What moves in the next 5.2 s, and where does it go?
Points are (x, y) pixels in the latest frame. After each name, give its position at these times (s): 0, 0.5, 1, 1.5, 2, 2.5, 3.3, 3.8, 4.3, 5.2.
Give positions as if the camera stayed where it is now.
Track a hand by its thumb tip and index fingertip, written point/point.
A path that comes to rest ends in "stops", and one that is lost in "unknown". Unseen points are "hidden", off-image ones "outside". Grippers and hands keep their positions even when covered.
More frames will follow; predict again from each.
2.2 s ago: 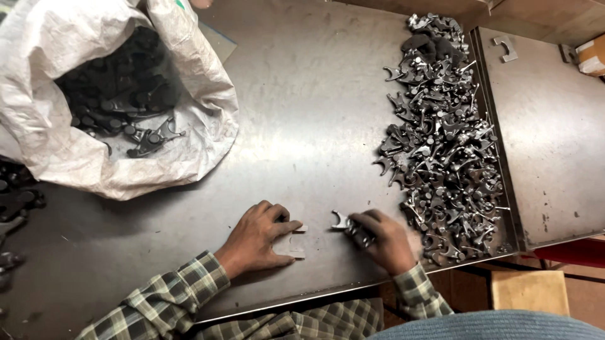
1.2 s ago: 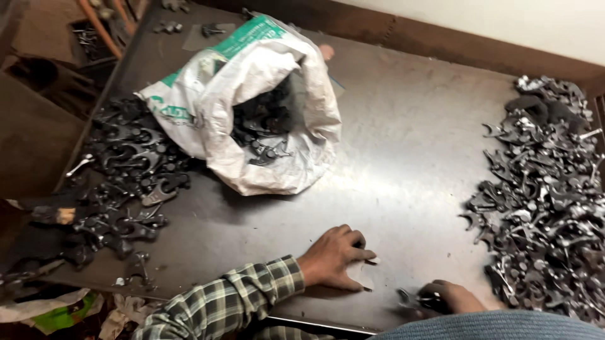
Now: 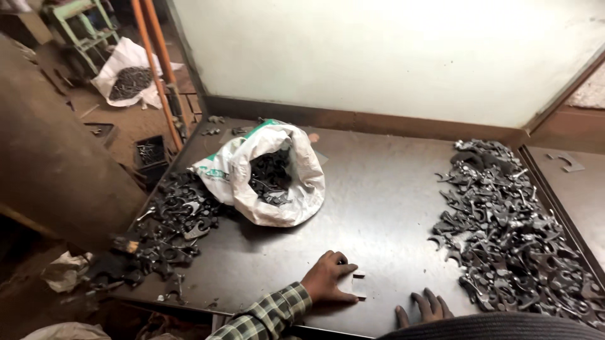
flat notched metal gauge plate: (350, 286) (351, 285) (353, 285) (352, 301) (357, 318) (353, 320) (354, 305) stops
cluster of metal shift forks: hidden hidden hidden hidden (475, 191) (447, 189) (374, 228) (375, 227) (371, 219) (371, 219)
metal shift fork: hidden hidden hidden hidden hidden hidden hidden hidden (405, 287) (371, 310)
left hand: (363, 303)/(362, 265) (365, 304)/(365, 265) (364, 305)/(363, 270) (355, 318)/(365, 286) (354, 310)/(368, 305) (354, 314)/(365, 304) (351, 323)/(360, 291) stops
right hand: (391, 299)/(413, 282) (396, 301)/(413, 286) (399, 303)/(414, 287) (458, 233)/(464, 241) (471, 169)/(506, 174) (424, 192)/(460, 171) (374, 238)/(383, 220) (350, 253)/(351, 243) (414, 304)/(420, 283) (376, 321)/(379, 306)

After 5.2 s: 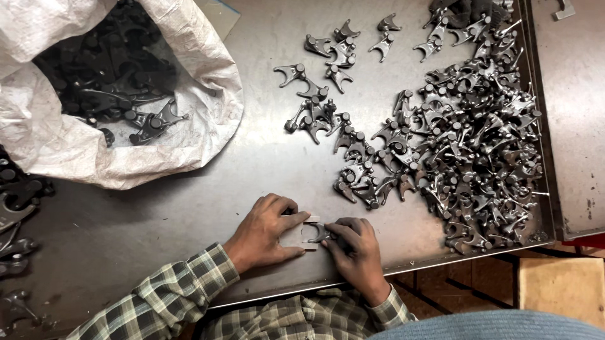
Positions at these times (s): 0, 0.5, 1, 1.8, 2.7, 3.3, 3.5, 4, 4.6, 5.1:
metal shift fork: (371, 195) (375, 198) (336, 233) hidden hidden hidden hidden hidden hidden hidden
metal shift fork: hidden hidden (382, 195) (382, 195) (324, 233) hidden hidden hidden hidden hidden
metal shift fork: hidden hidden hidden hidden (367, 181) (367, 181) (374, 188) (338, 235) (328, 230) hidden
right hand: (328, 243)/(331, 226) (369, 211)/(382, 198) (341, 243)/(345, 225) (394, 208)/(395, 195) (331, 244)/(330, 220) (378, 195)/(385, 184) (373, 197)/(381, 180) (344, 243)/(349, 228) (335, 241)/(338, 223) (304, 175)/(312, 148)

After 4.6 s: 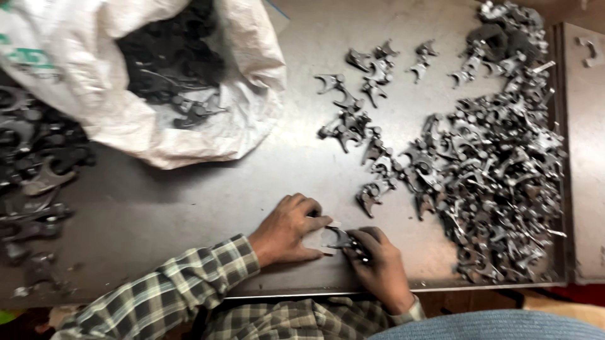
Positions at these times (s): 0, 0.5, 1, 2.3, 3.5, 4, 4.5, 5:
metal shift fork: hidden hidden (386, 167) (354, 242) hidden hidden hidden hidden
metal shift fork: hidden hidden hidden (382, 184) (369, 238) (348, 239) (388, 241) hidden
metal shift fork: hidden hidden hidden (375, 192) (375, 192) (375, 192) (375, 192) (367, 213)
right hand: (349, 252)/(354, 234) (335, 182)/(346, 157) (382, 167)/(385, 155) (357, 250)/(363, 233) (372, 248)/(377, 228) (353, 249)/(355, 230) (384, 241)/(383, 225) (367, 219)/(365, 204)

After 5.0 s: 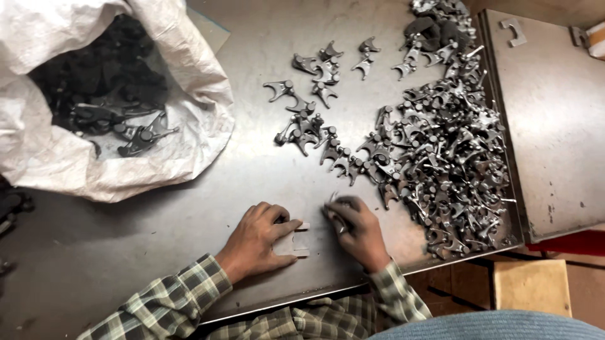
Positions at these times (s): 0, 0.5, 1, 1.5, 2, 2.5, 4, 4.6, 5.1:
white woven sack of metal forks: (109, 90) (109, 90) (109, 90) (109, 90) (109, 90) (109, 90) (71, 48) (116, 75) (116, 75)
cluster of metal shift forks: (302, 128) (302, 128) (302, 128) (302, 128) (302, 128) (302, 128) (327, 172) (336, 163) (341, 167)
metal shift fork: (335, 210) (333, 236) (322, 242) (326, 241) (273, 226) (209, 209) hidden hidden hidden
left hand: (291, 259)/(299, 223) (293, 260)/(298, 223) (294, 259)/(299, 223) (295, 258)/(299, 223) (295, 258)/(300, 225) (295, 260)/(301, 226) (105, 138)/(102, 141) (207, 56)/outside (281, 265)/(282, 220)
right hand: (336, 216)/(331, 202) (339, 248)/(337, 226) (336, 253)/(328, 231) (341, 252)/(330, 229) (248, 197)/(242, 138) (281, 50)/(295, 40) (290, 218)/(297, 178) (311, 196)/(306, 173) (300, 212)/(303, 199)

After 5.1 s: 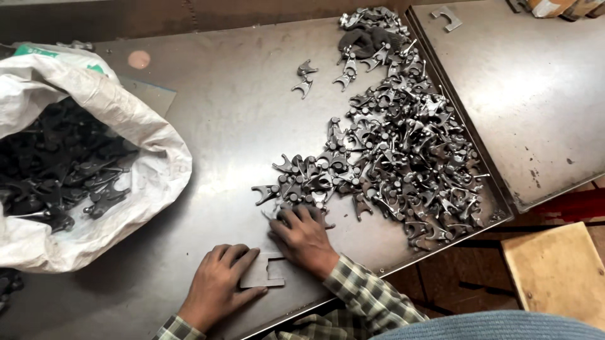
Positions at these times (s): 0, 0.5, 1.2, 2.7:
metal shift fork: (277, 214) (311, 257) (295, 266) hidden
metal shift fork: hidden (312, 230) (312, 230) (308, 261)
left hand: (264, 291)/(257, 248) (270, 292)/(263, 250) (272, 290)/(273, 249) (274, 288)/(274, 249)
right hand: (272, 236)/(272, 222) (315, 268)/(317, 247) (299, 275)/(294, 257) (312, 269)/(311, 251)

